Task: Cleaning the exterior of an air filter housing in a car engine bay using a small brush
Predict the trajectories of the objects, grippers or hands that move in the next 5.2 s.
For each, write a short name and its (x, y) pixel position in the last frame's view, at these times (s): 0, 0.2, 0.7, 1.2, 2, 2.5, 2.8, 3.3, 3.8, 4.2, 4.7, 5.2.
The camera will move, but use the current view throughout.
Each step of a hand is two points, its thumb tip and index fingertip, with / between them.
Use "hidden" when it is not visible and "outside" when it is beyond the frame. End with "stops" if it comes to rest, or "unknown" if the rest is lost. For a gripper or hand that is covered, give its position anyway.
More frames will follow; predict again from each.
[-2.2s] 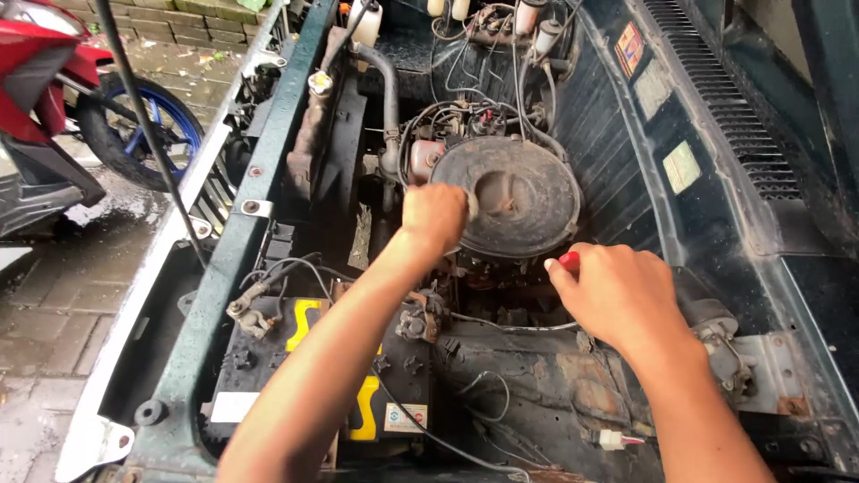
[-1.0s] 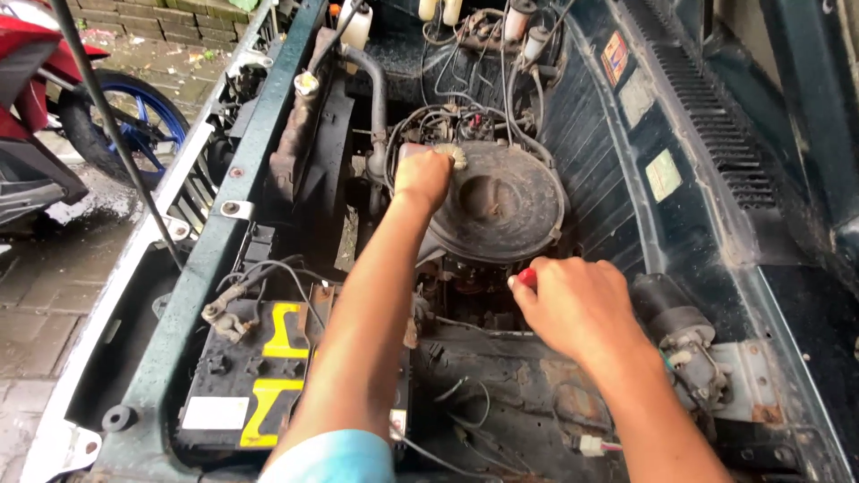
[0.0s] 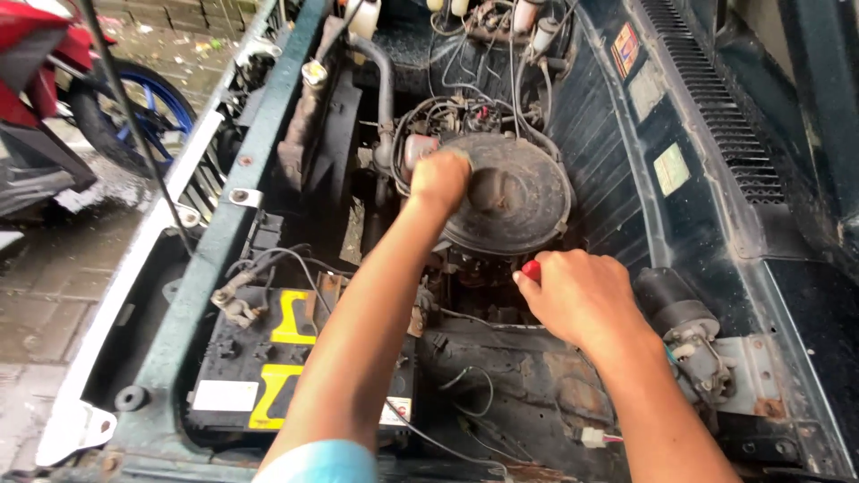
red-handled brush with pale bristles: (458, 160) (464, 199) (503, 208) (493, 215) (474, 207) (472, 207) (473, 208) (471, 209) (473, 202) (478, 210) (468, 207) (469, 200)
red-handled brush with dark bristles: (530, 271) (532, 275) (572, 292) (558, 255) (495, 260) (536, 259) (525, 262) (504, 263) (486, 276) (549, 250) (569, 248) (560, 236)
left hand: (451, 171)/(454, 180) (449, 210)/(452, 221) (496, 237)/(503, 223) (500, 240)/(496, 214) (468, 237)/(478, 217) (463, 238)/(482, 224) (471, 235)/(483, 221) (470, 232)/(483, 225) (478, 234)/(477, 221) (476, 238)/(480, 230) (469, 236)/(475, 221) (472, 229)/(468, 197)
right hand: (530, 273)/(543, 296) (531, 275)/(544, 296) (574, 293)/(566, 292) (544, 260)/(540, 244) (475, 281)/(481, 270) (514, 272)/(520, 258) (504, 265)/(511, 252) (478, 270)/(483, 262) (466, 283)/(482, 284) (531, 250)/(532, 252) (561, 249)/(559, 249) (536, 242)/(532, 237)

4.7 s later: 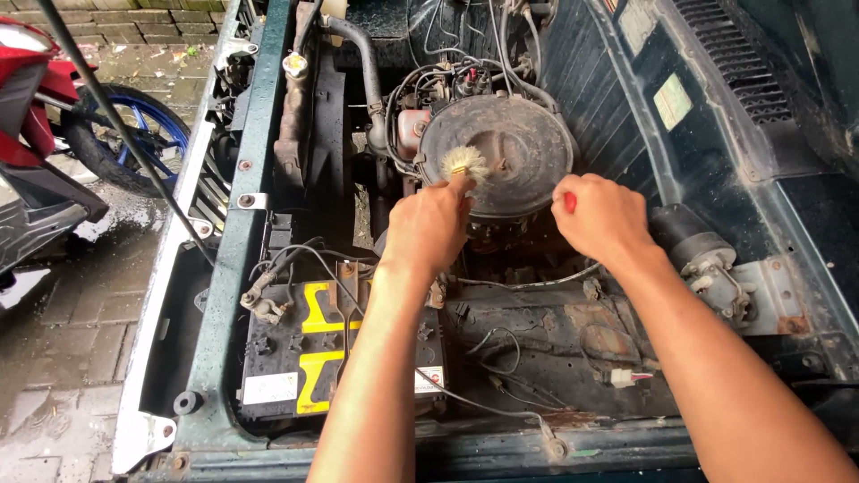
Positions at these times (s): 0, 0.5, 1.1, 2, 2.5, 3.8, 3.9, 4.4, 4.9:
red-handled brush with pale bristles: (462, 177) (462, 170) (457, 180) (480, 200) (486, 206) (476, 197) (475, 192) (461, 201) (426, 164)
red-handled brush with dark bristles: (569, 201) (558, 191) (546, 193) (485, 105) (535, 71) (525, 88) (535, 81) (509, 76) (514, 164)
left hand: (467, 206)/(471, 190) (469, 198)/(461, 168) (462, 204)/(458, 179) (512, 230)/(481, 212) (517, 236)/(485, 207) (491, 232)/(475, 197) (483, 227)/(472, 191) (480, 230)/(461, 212) (442, 188)/(426, 171)
right hand: (562, 204)/(559, 205) (535, 201)/(530, 196) (533, 202)/(522, 196) (470, 111)/(465, 107) (528, 86)/(540, 74) (512, 90)/(508, 99) (529, 88)/(533, 100) (503, 87)/(503, 90) (504, 169)/(508, 180)

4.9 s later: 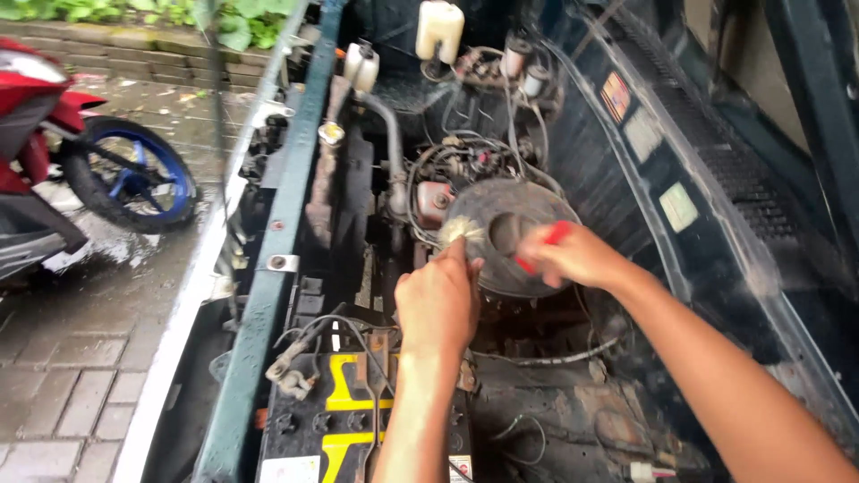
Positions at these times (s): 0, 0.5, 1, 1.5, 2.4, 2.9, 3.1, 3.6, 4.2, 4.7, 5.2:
red-handled brush with pale bristles: (462, 241) (475, 257) (449, 257) (425, 288) (372, 245) (377, 246) (374, 245) (378, 250) (398, 254) (403, 256) (405, 259)
red-handled brush with dark bristles: (540, 247) (558, 282) (532, 323) (511, 383) (422, 318) (413, 330) (407, 326) (450, 360) (467, 400) (488, 371) (477, 399)
left hand: (478, 266)/(460, 248) (483, 271)/(474, 261) (456, 262)/(449, 255) (437, 280)/(435, 299) (379, 239)/(370, 249) (384, 238)/(377, 250) (377, 237)/(373, 250) (387, 242)/(379, 256) (415, 254)/(401, 273) (417, 257)/(406, 278) (419, 261)/(409, 278)
right hand: (530, 251)/(532, 261) (543, 285)/(531, 275) (526, 332)/(513, 320) (493, 389)/(482, 389) (411, 323)/(391, 326) (399, 337)/(386, 340) (399, 325)/(390, 328) (443, 361)/(440, 378) (458, 407)/(462, 416) (490, 374)/(509, 401) (473, 411)/(512, 437)

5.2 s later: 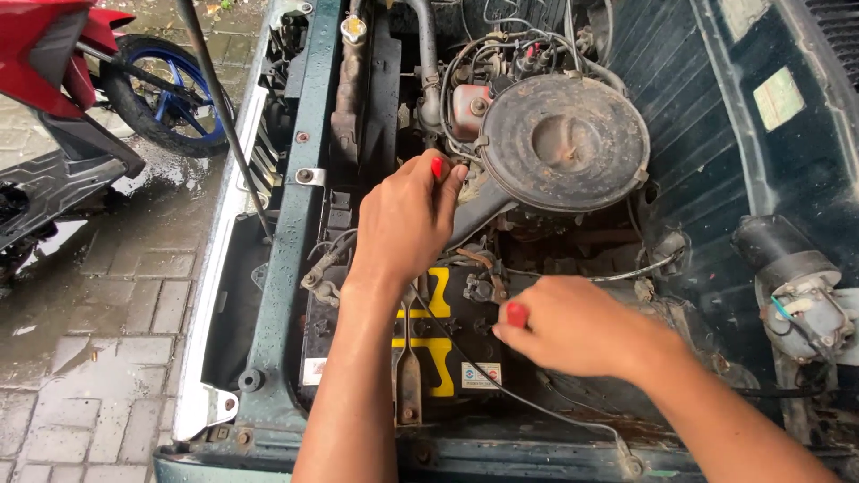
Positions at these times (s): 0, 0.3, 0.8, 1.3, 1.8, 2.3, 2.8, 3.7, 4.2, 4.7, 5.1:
red-handled brush with pale bristles: (440, 169) (440, 170) (444, 172) (456, 186) (449, 185) (448, 188) (451, 187) (475, 172) (498, 149) (538, 174) (532, 182)
red-handled brush with dark bristles: (514, 315) (502, 332) (520, 309) (498, 301) (470, 350) (472, 325) (476, 340) (612, 197) (585, 191) (580, 190) (578, 203)
left hand: (456, 170)/(445, 191) (454, 174)/(448, 192) (459, 176)/(448, 197) (463, 195)/(443, 211) (457, 197)/(440, 207) (455, 201)/(439, 220) (459, 201)/(445, 217) (474, 195)/(480, 170) (501, 159)/(507, 147) (539, 193)/(543, 183) (530, 197)/(521, 188)
right hand: (509, 326)/(549, 353) (509, 347)/(544, 367) (502, 317)/(510, 349) (477, 306)/(461, 325) (446, 364)/(446, 387) (444, 322)/(436, 346) (449, 354)/(449, 383) (594, 196)/(588, 192) (573, 188)/(559, 177) (568, 200)/(552, 191) (569, 203)/(561, 198)

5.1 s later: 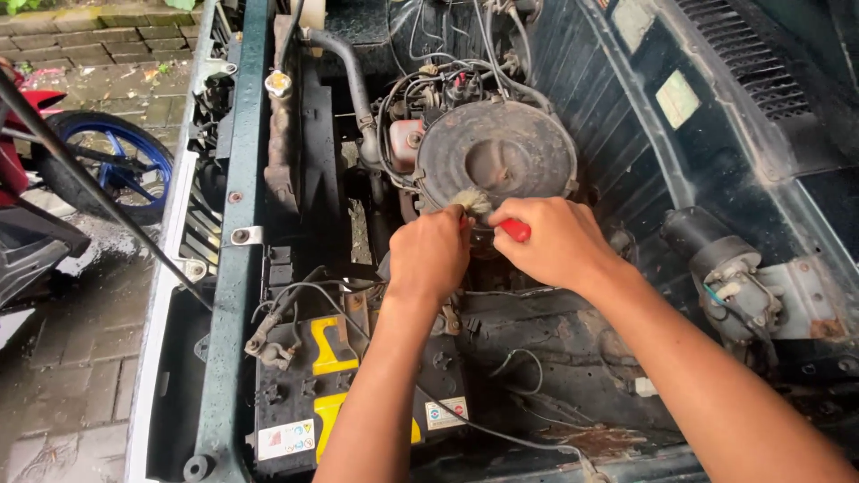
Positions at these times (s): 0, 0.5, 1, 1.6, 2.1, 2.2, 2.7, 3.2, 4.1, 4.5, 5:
red-handled brush with pale bristles: (467, 212) (473, 199) (469, 216) (425, 216) (399, 197) (402, 204) (393, 207) (387, 212) (386, 212) (384, 214) (410, 219)
red-handled brush with dark bristles: (510, 228) (540, 212) (544, 206) (562, 214) (546, 231) (542, 235) (536, 241) (527, 247) (517, 251) (516, 259) (511, 262)
left hand: (467, 227)/(459, 218) (477, 225)/(476, 199) (473, 225)/(470, 222) (431, 220)/(431, 219) (405, 202)/(409, 196) (407, 209)/(413, 205) (397, 210)/(400, 205) (378, 209)/(387, 211) (380, 211)/(389, 217) (375, 214)/(383, 218) (392, 214)/(406, 218)
right hand: (500, 230)/(494, 225) (525, 203)/(521, 214) (528, 209)/(520, 208) (553, 211)/(552, 220) (539, 230)/(541, 242) (535, 233)/(538, 247) (528, 242)/(532, 251) (520, 245)/(524, 258) (512, 252)/(521, 269) (511, 259)/(522, 275) (507, 262)/(518, 278)

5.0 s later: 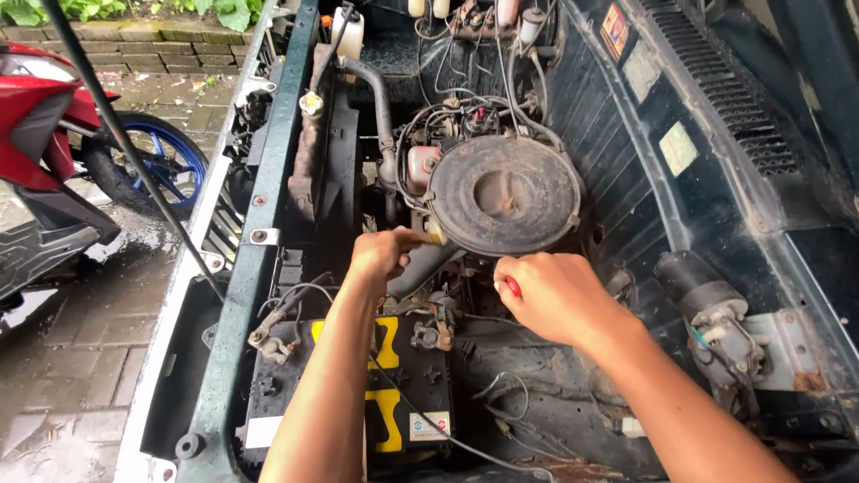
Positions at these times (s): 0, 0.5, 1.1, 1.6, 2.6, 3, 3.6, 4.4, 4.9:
red-handled brush with pale bristles: (421, 237) (402, 229) (423, 245) (408, 233) (430, 243) (477, 272) (409, 232) (445, 250) (475, 271)
left hand: (405, 231)/(418, 237) (392, 228)/(403, 232) (421, 240)/(428, 249) (402, 232)/(405, 227) (429, 249)/(430, 252) (476, 271)/(470, 277) (408, 238)/(408, 240) (442, 256)/(441, 264) (446, 289)/(440, 279)

